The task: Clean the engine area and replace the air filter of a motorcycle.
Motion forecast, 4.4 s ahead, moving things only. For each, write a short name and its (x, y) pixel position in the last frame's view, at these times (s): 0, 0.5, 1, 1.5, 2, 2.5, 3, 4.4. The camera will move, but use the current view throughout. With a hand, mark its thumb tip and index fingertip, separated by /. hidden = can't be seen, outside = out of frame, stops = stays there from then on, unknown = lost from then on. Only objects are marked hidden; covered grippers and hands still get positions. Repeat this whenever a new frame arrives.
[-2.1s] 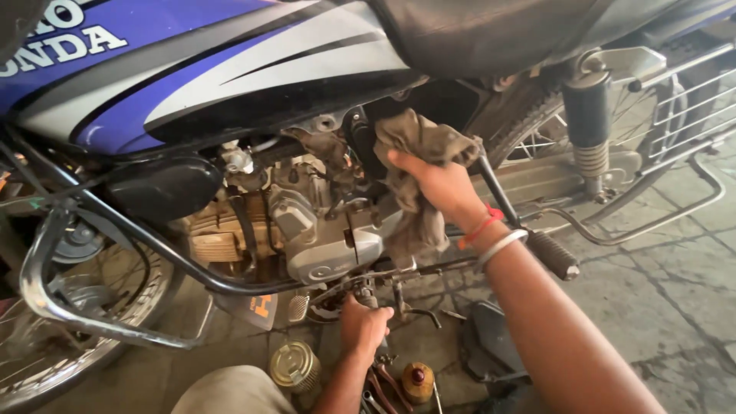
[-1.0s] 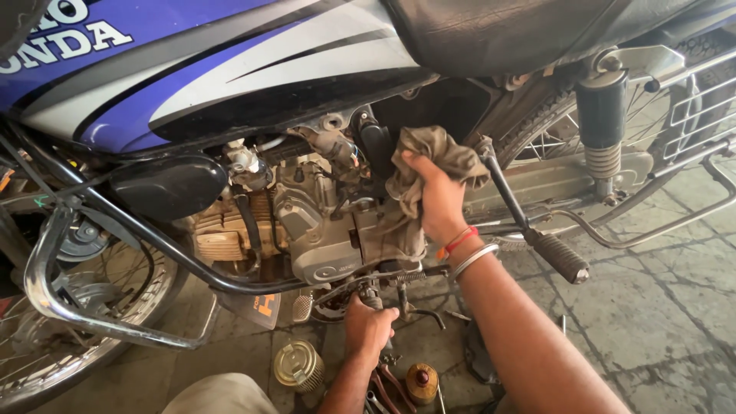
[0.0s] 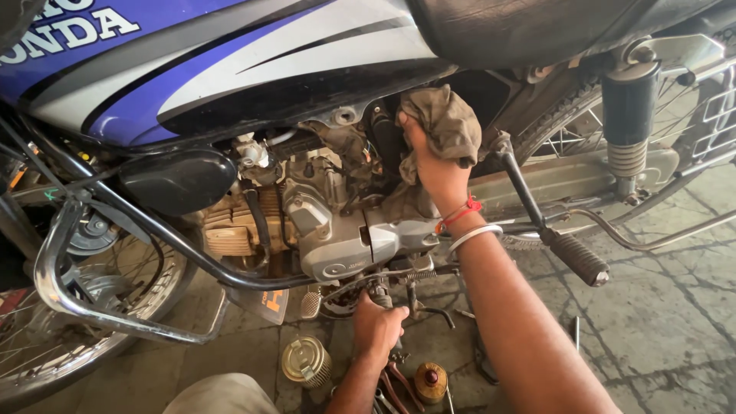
grey-brown cloth rag: (440, 129) (440, 137) (437, 136) (441, 164) (447, 139) (416, 136) (477, 146) (453, 150)
right hand: (403, 120)/(412, 114) (407, 135)/(414, 127) (405, 128)/(426, 103) (412, 156)/(429, 134) (431, 142)/(430, 122) (417, 144)/(406, 134) (473, 134)/(464, 110) (461, 122)/(454, 116)

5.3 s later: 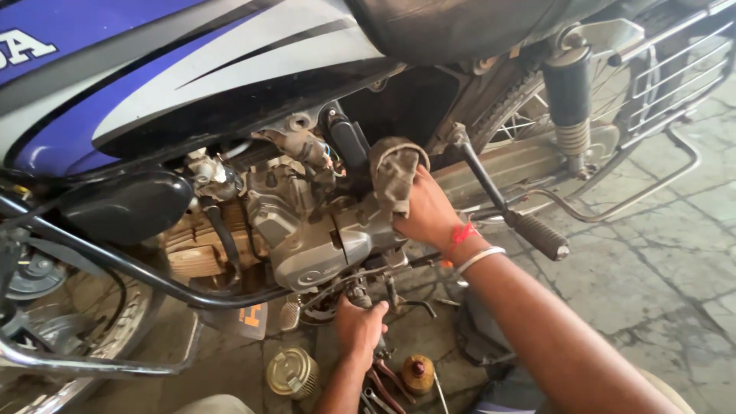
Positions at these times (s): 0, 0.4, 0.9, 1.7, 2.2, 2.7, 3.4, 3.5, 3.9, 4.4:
grey-brown cloth rag: (397, 175) (431, 175) (413, 209) (405, 210) (396, 144) (409, 175) (405, 136) (403, 144) (400, 136) (409, 149)
right hand: (394, 210)/(377, 191) (413, 179)/(416, 164) (401, 209)/(397, 172) (396, 179)/(399, 141) (381, 167)/(394, 114) (386, 153)/(409, 101) (391, 179)/(398, 137) (389, 167)/(391, 112) (383, 141)/(388, 86) (394, 146)/(399, 94)

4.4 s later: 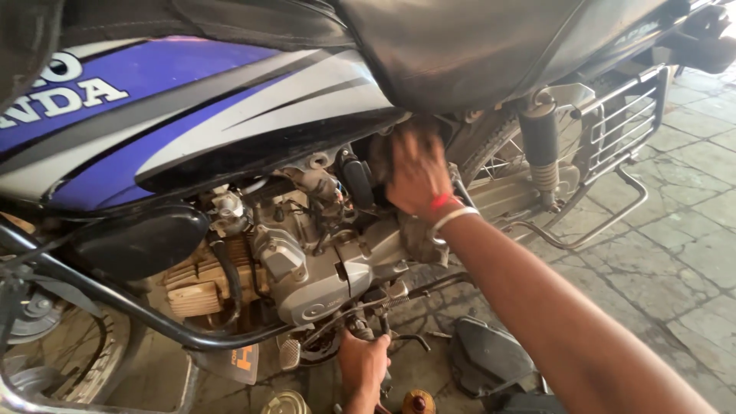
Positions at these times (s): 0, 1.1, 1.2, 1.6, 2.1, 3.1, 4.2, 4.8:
grey-brown cloth rag: (408, 184) (406, 176) (395, 194) (420, 240) (529, 300) outside outside outside
cylindrical air filter with gold cap: (286, 405) (286, 405) (286, 405) (286, 405) (286, 405) (286, 405) (286, 405) (311, 372)
left hand: (388, 333)/(369, 328) (389, 328)/(369, 324) (390, 327)/(369, 323) (394, 320)/(383, 323) (392, 311)/(372, 307) (383, 284)/(366, 294) (299, 410)/(248, 394) (321, 375)/(283, 362)
right hand: (394, 182)/(398, 137) (415, 211)/(422, 172) (401, 217)/(398, 180) (443, 245)/(430, 232) (531, 227)/(515, 235) outside outside outside

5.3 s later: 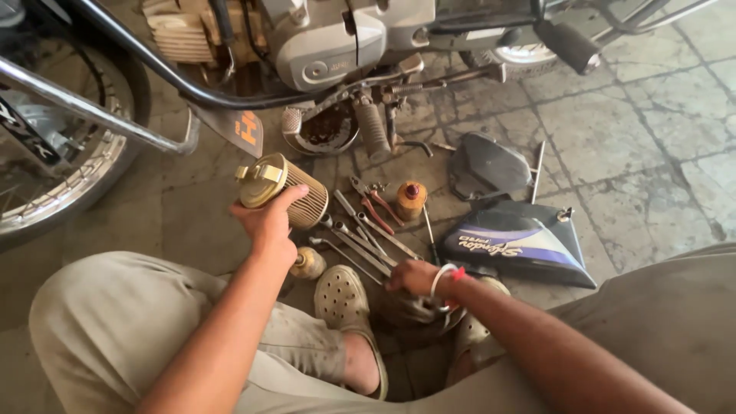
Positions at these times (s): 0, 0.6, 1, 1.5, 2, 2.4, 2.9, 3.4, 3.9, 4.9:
grey-brown cloth rag: (412, 310) (501, 302) (702, 208) outside (596, 106) (620, 103) outside (500, 122) (483, 143) (662, 55)
cylindrical air filter with gold cap: (285, 191) (358, 25) outside (517, 24) (513, 69) (499, 42) outside hidden hidden outside
left hand: (304, 190)/(251, 192) (394, 125)/(293, 39) (521, 150)/outside (460, 177)/(469, 30) (438, 213)/(472, 78) (448, 172)/(432, 51) (442, 99)/outside (428, 100)/(409, 40) (429, 72)/(383, 34) (496, 135)/(480, 66)
right hand: (399, 284)/(391, 278) (540, 223)/(484, 237) (701, 235)/outside (531, 172)/(516, 30) (554, 178)/(528, 95) (545, 190)/(522, 131) outside/(712, 69) (425, 241)/(427, 128) (447, 249)/(460, 129) (534, 179)/(554, 48)

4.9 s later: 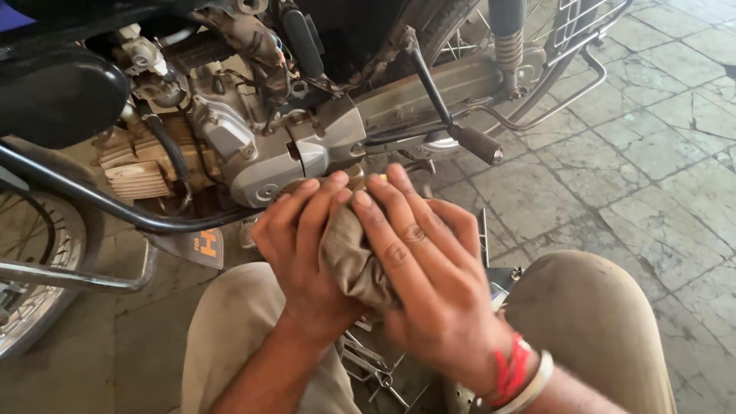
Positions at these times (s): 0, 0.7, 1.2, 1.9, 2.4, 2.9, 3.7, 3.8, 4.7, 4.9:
grey-brown cloth rag: (359, 253) (491, 274) (354, 250) (384, 387) (405, 409) stops
cylindrical air filter with gold cap: (345, 201) (311, 204) (308, 216) (286, 224) (320, 241) (369, 240) (373, 41) (366, 40) (351, 39) (350, 36)
left hand: (374, 231)/(342, 189) (349, 215)/(266, 171) (323, 223)/(264, 189) (337, 241)/(244, 201) (348, 272)/(305, 213) (392, 288)/(335, 179) (338, 41)/(360, 42) (324, 36)/(366, 38) (327, 35)/(352, 33) (327, 32)/(344, 27)
right hand: (395, 272)/(368, 192) (541, 209)/(573, 192) (383, 287)/(349, 223) (378, 397)/(364, 373) (385, 291)/(392, 256) (349, 274)/(388, 201) (375, 32)/(431, 30) (352, 43)/(417, 29) (354, 40)/(405, 9) (350, 39)/(408, 6)

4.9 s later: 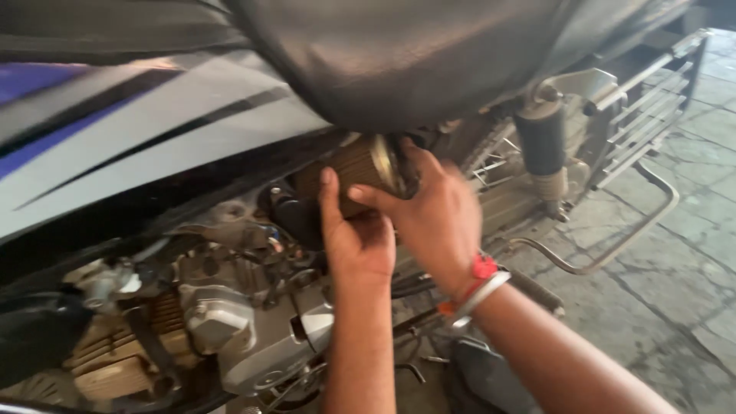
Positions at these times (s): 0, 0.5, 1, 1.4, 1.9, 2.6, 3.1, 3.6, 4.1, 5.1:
cylindrical air filter with gold cap: (351, 175) (344, 182) (346, 181) (336, 179) (323, 178) (336, 188) (343, 175) (348, 165) (353, 157) (345, 168)
green-handled screwdriver: outside outside outside outside outside outside outside outside (433, 409) (459, 156)
left hand: (325, 175)/(342, 159) (323, 178)/(335, 171) (331, 175)/(342, 163) (323, 179)/(331, 165) (312, 170)/(326, 165) (319, 176)/(330, 163) (340, 192)/(341, 185) (341, 197)/(343, 189) (324, 150)/(328, 140) (318, 157)/(327, 147)
right hand: (353, 188)/(412, 138) (358, 202)/(405, 150) (353, 194)/(398, 150) (344, 188)/(353, 162) (334, 175)/(344, 145) (343, 187)/(354, 164) (399, 193)/(400, 212) outside/(434, 400) outside (476, 160)/(478, 159)

